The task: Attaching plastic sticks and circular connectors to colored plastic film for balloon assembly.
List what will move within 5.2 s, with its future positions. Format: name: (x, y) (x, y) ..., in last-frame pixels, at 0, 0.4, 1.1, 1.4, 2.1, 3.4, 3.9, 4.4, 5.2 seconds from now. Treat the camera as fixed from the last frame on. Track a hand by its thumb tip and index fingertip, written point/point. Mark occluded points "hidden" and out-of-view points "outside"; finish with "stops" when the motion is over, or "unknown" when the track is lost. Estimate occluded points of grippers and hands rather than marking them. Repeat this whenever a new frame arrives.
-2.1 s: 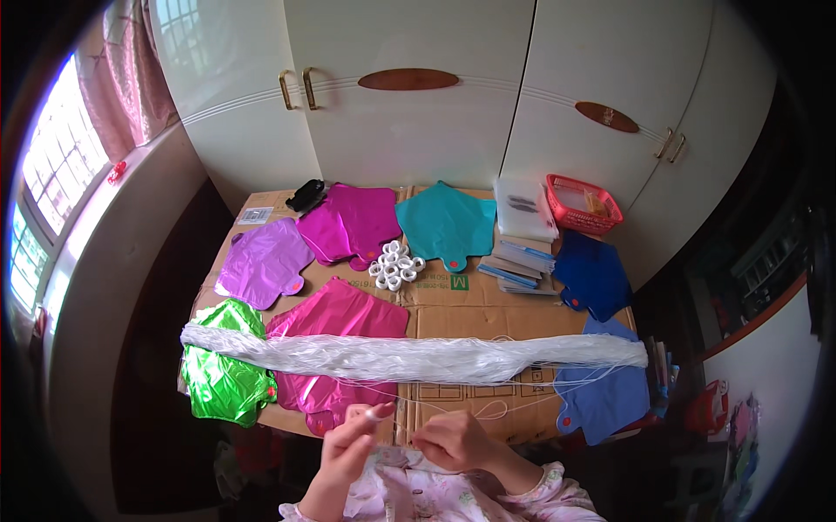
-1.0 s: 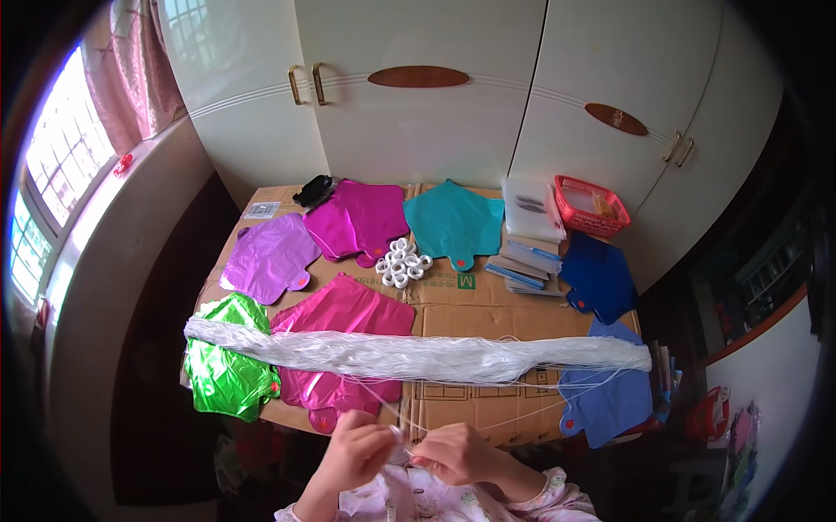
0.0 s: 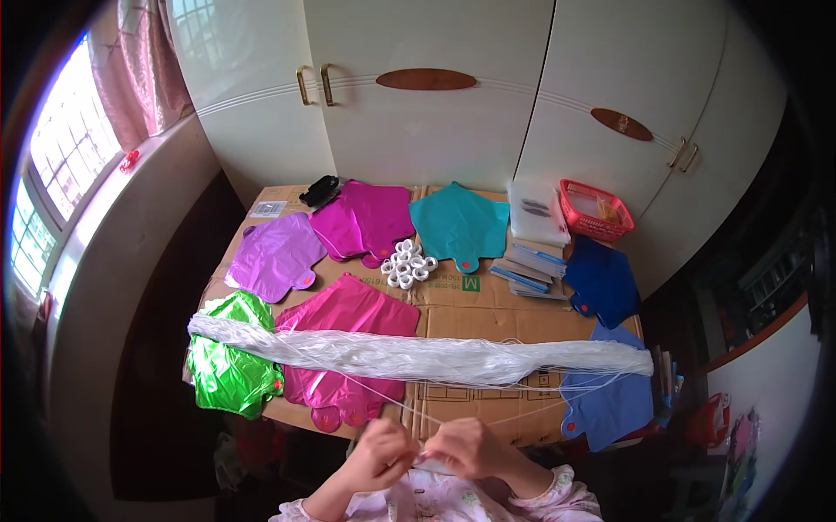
white string: (415, 457) (400, 456) (406, 421) (404, 415) (409, 413) (415, 422) (416, 435) (418, 440) (422, 449)
left hand: (410, 454)/(419, 450) (389, 463)/(409, 459) (400, 432)/(412, 430) (407, 426)/(415, 417) (406, 426)/(416, 415) (418, 430)/(426, 425) (418, 444)/(427, 439) (423, 447)/(427, 448) (416, 453)/(414, 428)
right hand: (428, 451)/(433, 446) (424, 450)/(430, 444) (414, 452)/(417, 450) (418, 445)/(421, 442) (425, 436)/(425, 434) (426, 414)/(430, 409) (432, 448)/(418, 433) (430, 457)/(418, 438) (435, 460)/(423, 454)

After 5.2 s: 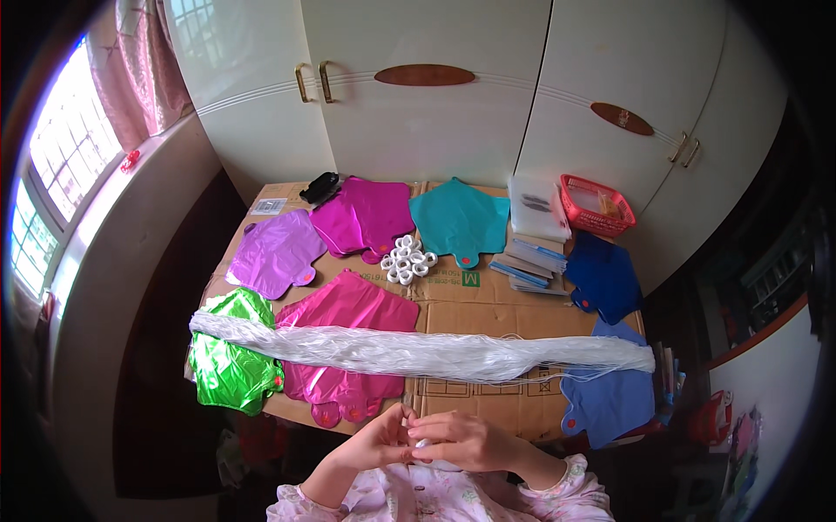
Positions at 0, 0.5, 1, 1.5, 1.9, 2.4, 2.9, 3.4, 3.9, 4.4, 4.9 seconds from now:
white string: (421, 445) (419, 434) (415, 430) (415, 258) (408, 248) hidden hidden hidden hidden hidden hidden
white string: hidden hidden hidden hidden hidden hidden hidden hidden (577, 332) (453, 415) (347, 415)
left hand: (415, 448)/(413, 423) (418, 442)/(421, 391) (415, 435)/(414, 387) (365, 404)/(361, 390) (354, 406)/(350, 393) (361, 413)/(361, 397) (383, 395)/(387, 377) (401, 390)/(395, 364) (399, 390)/(395, 365) (461, 438)/(462, 417) (203, 408)/(212, 416)
right hand: (434, 456)/(421, 449) (442, 430)/(433, 416) (427, 430)/(417, 423) (416, 258)/(417, 255) (415, 254)/(414, 256) (414, 255)/(412, 256) (423, 364)/(427, 360) (421, 353)/(424, 353) (650, 325)/(644, 326) (457, 417)/(462, 415) (406, 426)/(403, 401)

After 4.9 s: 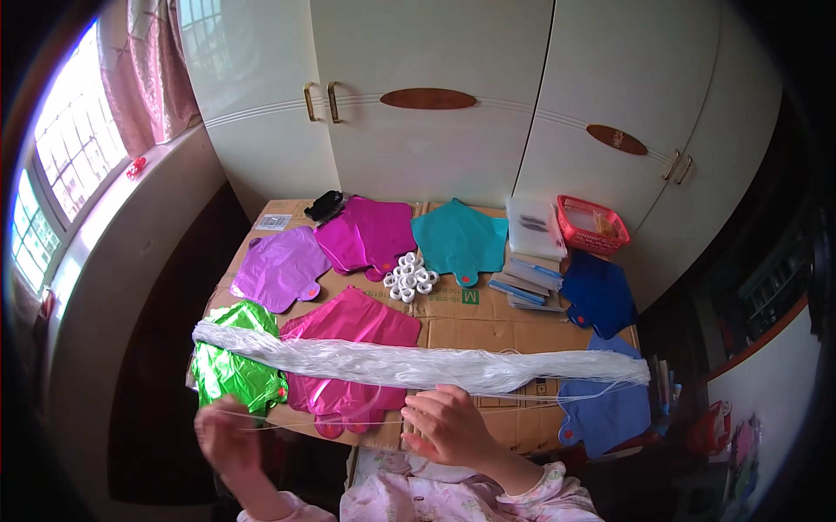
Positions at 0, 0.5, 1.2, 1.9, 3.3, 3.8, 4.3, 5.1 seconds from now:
white string: (353, 423) (318, 453) (347, 460) (414, 444) (417, 456) (414, 445) stops
left hand: (211, 413)/(219, 421) (179, 464)/(189, 465) (190, 452)/(214, 462) (324, 460)/(324, 442) (413, 445)/(421, 438) (418, 459)/(422, 451) (410, 458)/(416, 449) (412, 444)/(420, 440)
right hand: (408, 435)/(406, 409) (386, 441)/(380, 391) (460, 444)/(461, 444) (514, 476)/(508, 478) (424, 463)/(420, 457) (426, 456)/(422, 454) (426, 454)/(422, 452) (433, 445)/(430, 442)

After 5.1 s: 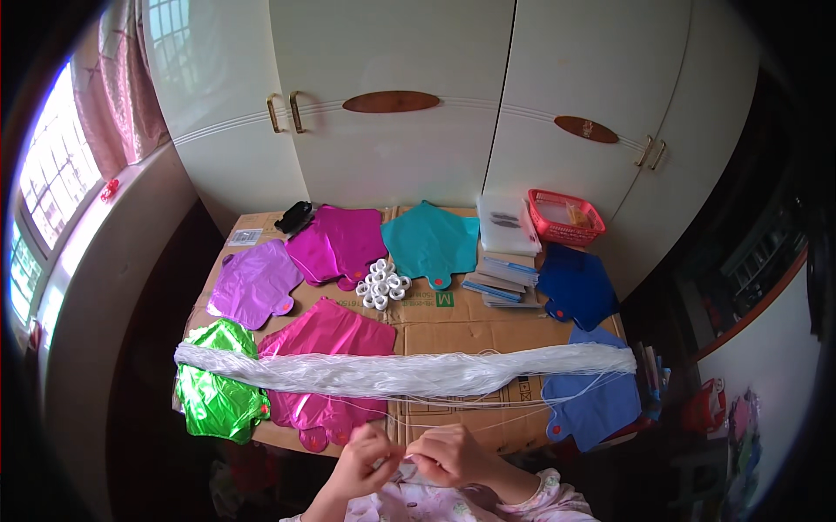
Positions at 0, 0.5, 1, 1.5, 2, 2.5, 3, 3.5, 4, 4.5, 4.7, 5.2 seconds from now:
white string: (400, 457) (359, 441) (368, 414) (382, 470) (373, 426) (371, 456) (393, 468) (395, 454) (384, 431) (387, 439) (401, 444) (376, 429)
left hand: (395, 454)/(403, 449) (367, 454)/(376, 449) (374, 436)/(368, 417) (370, 476)/(381, 470) (377, 449)/(379, 431) (371, 465)/(379, 455) (379, 467)/(393, 458) (387, 455)/(395, 445) (387, 448)/(393, 439) (392, 456)/(395, 443) (399, 458)/(401, 446) (364, 434)/(376, 423)
right hand: (416, 453)/(412, 451) (405, 451)/(402, 450) (403, 452)/(401, 452) (407, 443)/(405, 441) (405, 464)/(404, 462) (400, 456)/(392, 454) (402, 449)/(400, 444) (406, 455)/(404, 449) (403, 461)/(399, 458) (401, 453)/(397, 449) (410, 441)/(407, 434) (400, 431)/(392, 407)

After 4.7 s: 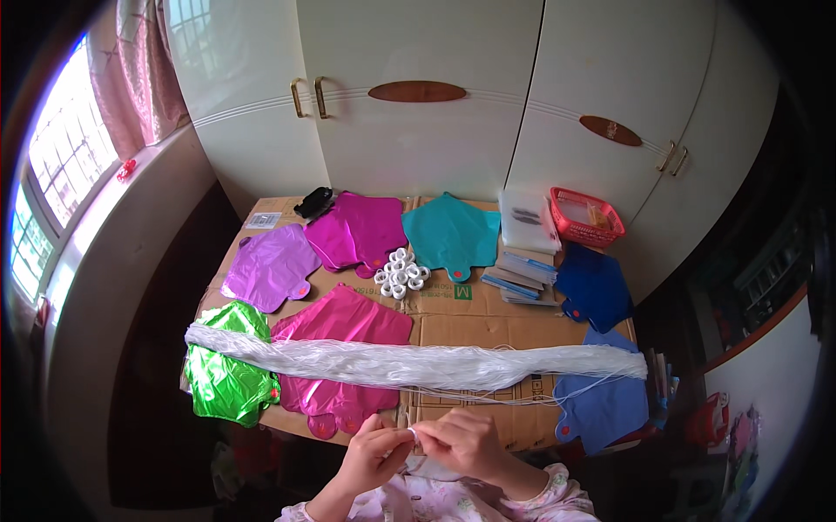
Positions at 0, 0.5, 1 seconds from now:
white string: (413, 435) (389, 418) (395, 413)
left hand: (408, 449)/(412, 437) (376, 422)/(390, 412) (383, 423)/(395, 406)
right hand: (422, 432)/(420, 425) (412, 422)/(407, 397) (409, 416)/(411, 397)

